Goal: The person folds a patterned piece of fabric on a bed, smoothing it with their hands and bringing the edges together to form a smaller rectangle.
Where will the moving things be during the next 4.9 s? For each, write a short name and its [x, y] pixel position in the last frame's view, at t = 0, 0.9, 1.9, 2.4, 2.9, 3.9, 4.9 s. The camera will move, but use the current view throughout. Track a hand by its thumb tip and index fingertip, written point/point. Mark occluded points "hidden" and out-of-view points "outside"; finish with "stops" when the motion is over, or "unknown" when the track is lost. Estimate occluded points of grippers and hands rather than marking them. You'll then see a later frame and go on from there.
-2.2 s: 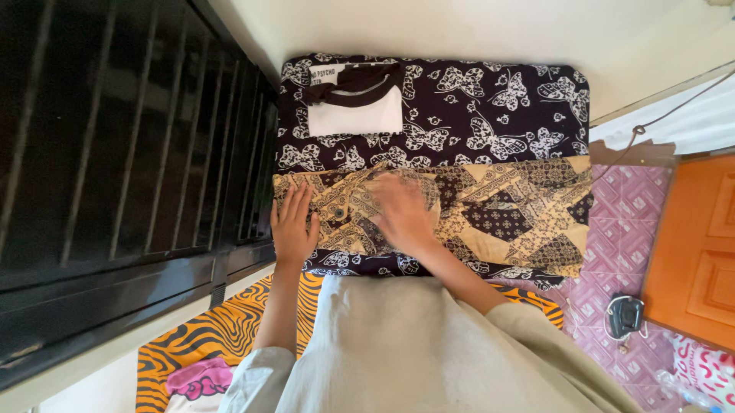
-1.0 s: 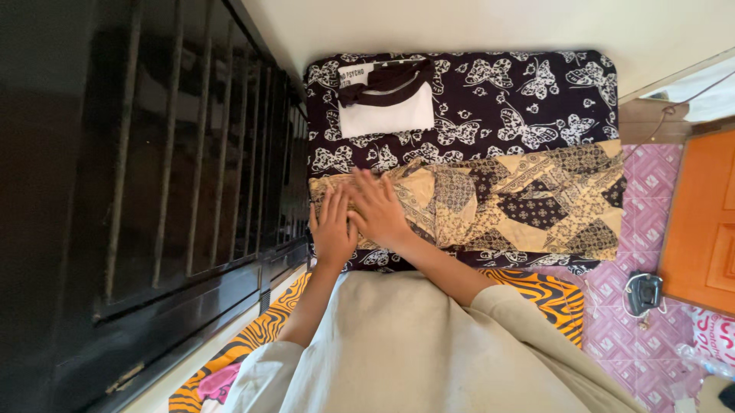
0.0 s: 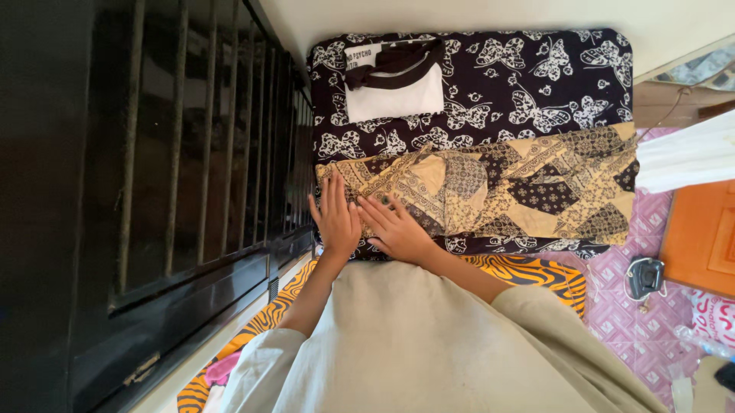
tan and black patterned fabric: [478, 189] [472, 189] [474, 188] [472, 189] [474, 191] [475, 188] [520, 187]
left hand: [353, 204]/[340, 177] [352, 207]/[345, 178] [353, 206]/[346, 178] [350, 206]/[344, 176] [347, 203]/[338, 175] [335, 201]/[319, 198] [414, 194]/[413, 181]
right hand: [371, 238]/[360, 204] [471, 185]/[484, 165] [434, 168]/[440, 163] [402, 190]/[410, 158] [407, 197]/[415, 176] [434, 191]/[449, 165] [467, 199]/[469, 185]

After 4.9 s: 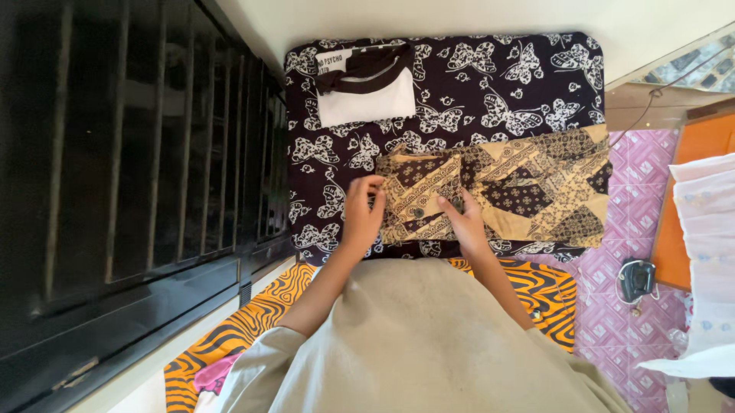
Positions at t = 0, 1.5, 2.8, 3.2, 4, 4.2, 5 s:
left hand: [387, 196]/[386, 183] [413, 162]/[402, 151] [408, 181]/[407, 167] [403, 176]/[394, 155] [381, 149]/[381, 150] [426, 198]/[432, 176] [410, 195]/[406, 175]
right hand: [441, 201]/[444, 187] [429, 196]/[433, 167] [437, 186]/[439, 160] stops

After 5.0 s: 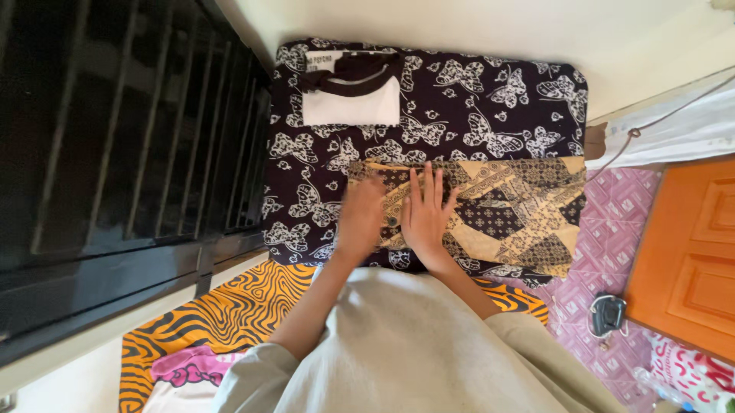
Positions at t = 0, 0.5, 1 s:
left hand: [379, 204]/[377, 183] [385, 219]/[388, 188] [420, 213]/[424, 183]
right hand: [407, 197]/[413, 171] [416, 201]/[422, 173] [424, 202]/[434, 174]

